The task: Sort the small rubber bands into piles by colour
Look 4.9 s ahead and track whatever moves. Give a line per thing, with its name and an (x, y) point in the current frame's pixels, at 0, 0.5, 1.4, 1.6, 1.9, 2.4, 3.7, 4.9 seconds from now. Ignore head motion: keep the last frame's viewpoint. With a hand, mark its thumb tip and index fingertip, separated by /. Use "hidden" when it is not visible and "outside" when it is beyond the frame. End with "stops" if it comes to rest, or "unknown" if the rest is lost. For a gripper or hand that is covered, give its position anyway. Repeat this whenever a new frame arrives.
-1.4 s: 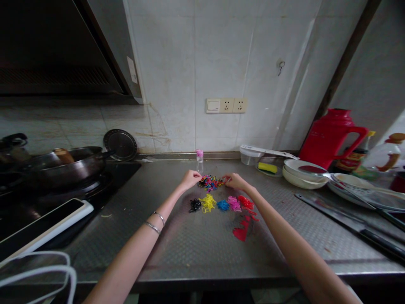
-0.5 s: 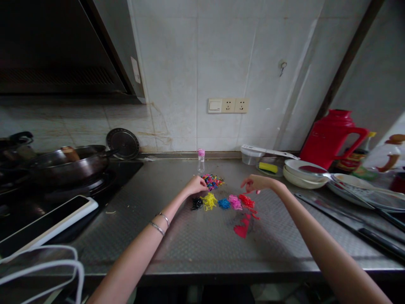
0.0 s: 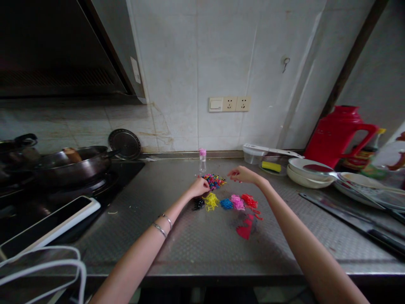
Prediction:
left hand: (210, 190)/(210, 191) (211, 188)/(212, 189) (218, 180)/(218, 181) (205, 175)/(206, 176) (202, 177)/(203, 178) (203, 176)/(204, 177) (209, 183)/(210, 185) (227, 192)/(229, 191)
right hand: (232, 178)/(228, 178) (228, 177)/(223, 177) (225, 181)/(221, 180) (221, 186)/(215, 184) (216, 188)/(209, 183) (221, 182)/(213, 177) (248, 194)/(240, 192) (250, 192)/(242, 191)

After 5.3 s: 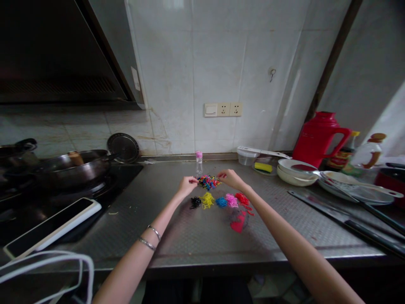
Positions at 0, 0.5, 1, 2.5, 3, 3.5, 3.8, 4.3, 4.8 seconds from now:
black rubber band: hidden hidden hidden hidden hidden (195, 179) (195, 180) (197, 181) (193, 197)
left hand: (198, 184)/(199, 183) (190, 185)/(193, 185) (192, 188)/(195, 188) (201, 186)/(201, 185) (198, 184)/(199, 185) (195, 178)/(196, 179) (194, 179)/(194, 180) (197, 180)/(197, 180) (192, 198)/(193, 198)
right hand: (220, 179)/(217, 178) (207, 177)/(206, 176) (211, 175)/(208, 172) (239, 189)/(233, 184) stops

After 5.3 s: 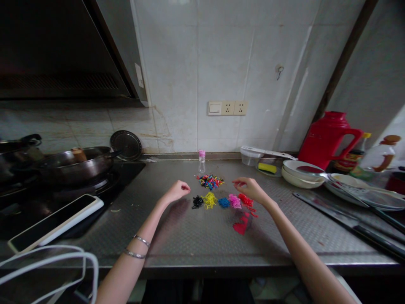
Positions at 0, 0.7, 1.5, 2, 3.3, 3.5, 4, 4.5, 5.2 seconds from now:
left hand: (189, 192)/(191, 193) (188, 189)/(190, 189) (187, 189)/(190, 190) (188, 189)/(191, 190) (206, 186)/(207, 188) (209, 185)/(209, 187) (219, 196)/(223, 195) (206, 181)/(207, 180) (202, 181)/(204, 180)
right hand: (237, 186)/(232, 183) (210, 187)/(209, 185) (211, 183)/(209, 183) (226, 195)/(222, 197) (239, 189)/(235, 188) (240, 189)/(235, 189) (236, 190)/(231, 190) (222, 184)/(219, 182) (217, 186)/(216, 184)

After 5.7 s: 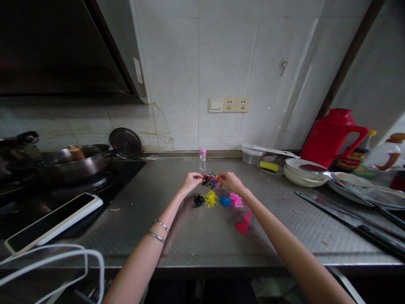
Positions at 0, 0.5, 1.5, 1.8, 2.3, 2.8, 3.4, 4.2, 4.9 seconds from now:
red rubber band: hidden (226, 177) (225, 191) (225, 191) hidden hidden hidden hidden hidden
left hand: (202, 180)/(204, 178) (203, 181)/(204, 180) (203, 182)/(205, 181) (208, 186)/(210, 185) (223, 189)/(226, 191) (229, 187)/(230, 189) (236, 188)/(236, 187) (205, 178)/(205, 179) (200, 177)/(200, 178)
right hand: (221, 180)/(218, 179) (228, 179)/(224, 176) (230, 197)/(224, 194) (233, 188)/(229, 187) (248, 189)/(245, 189) (254, 190)/(251, 190) (256, 189)/(252, 189) (229, 185)/(223, 184) (221, 184)/(215, 183)

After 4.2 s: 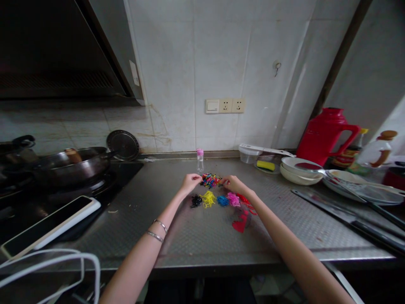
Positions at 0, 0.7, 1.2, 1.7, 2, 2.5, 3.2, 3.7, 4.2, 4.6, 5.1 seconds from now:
left hand: (202, 179)/(203, 179) (197, 178)/(198, 178) (194, 177)/(195, 178) (193, 178)/(195, 178) (193, 178)/(195, 178) (195, 180)/(196, 179) (199, 184)/(201, 184) (197, 182)/(198, 184) (194, 185)/(194, 186) (194, 190)/(195, 188) (193, 181)/(194, 180)
right hand: (227, 185)/(221, 184) (218, 184)/(213, 183) (207, 190)/(200, 190) (205, 207)/(201, 197) (204, 205)/(202, 198) (209, 189)/(207, 189) (225, 178)/(223, 178) (225, 178)/(223, 178) (224, 179)/(222, 179) (223, 180)/(221, 179) (214, 187)/(215, 186)

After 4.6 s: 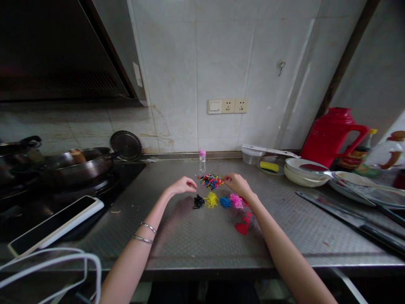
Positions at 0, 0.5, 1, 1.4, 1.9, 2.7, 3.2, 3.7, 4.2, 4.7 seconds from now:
pink rubber band: hidden hidden (220, 183) (229, 186) (236, 193) hidden hidden hidden hidden hidden
left hand: (196, 192)/(197, 189) (195, 182)/(196, 181) (197, 182)/(198, 181) (205, 182)/(207, 182) (211, 184)/(213, 183) (207, 184)/(208, 186) (207, 184)/(205, 185) (205, 184)/(205, 186) (209, 181)/(209, 183) (228, 188)/(229, 189)
right hand: (226, 181)/(224, 180) (217, 189)/(217, 187) (223, 186)/(219, 186) (234, 186)/(229, 186) (244, 194)/(236, 193) (249, 197)/(243, 197) (248, 197)/(242, 198) (246, 197)/(241, 198) (251, 193)/(246, 192) (256, 189)/(250, 187)

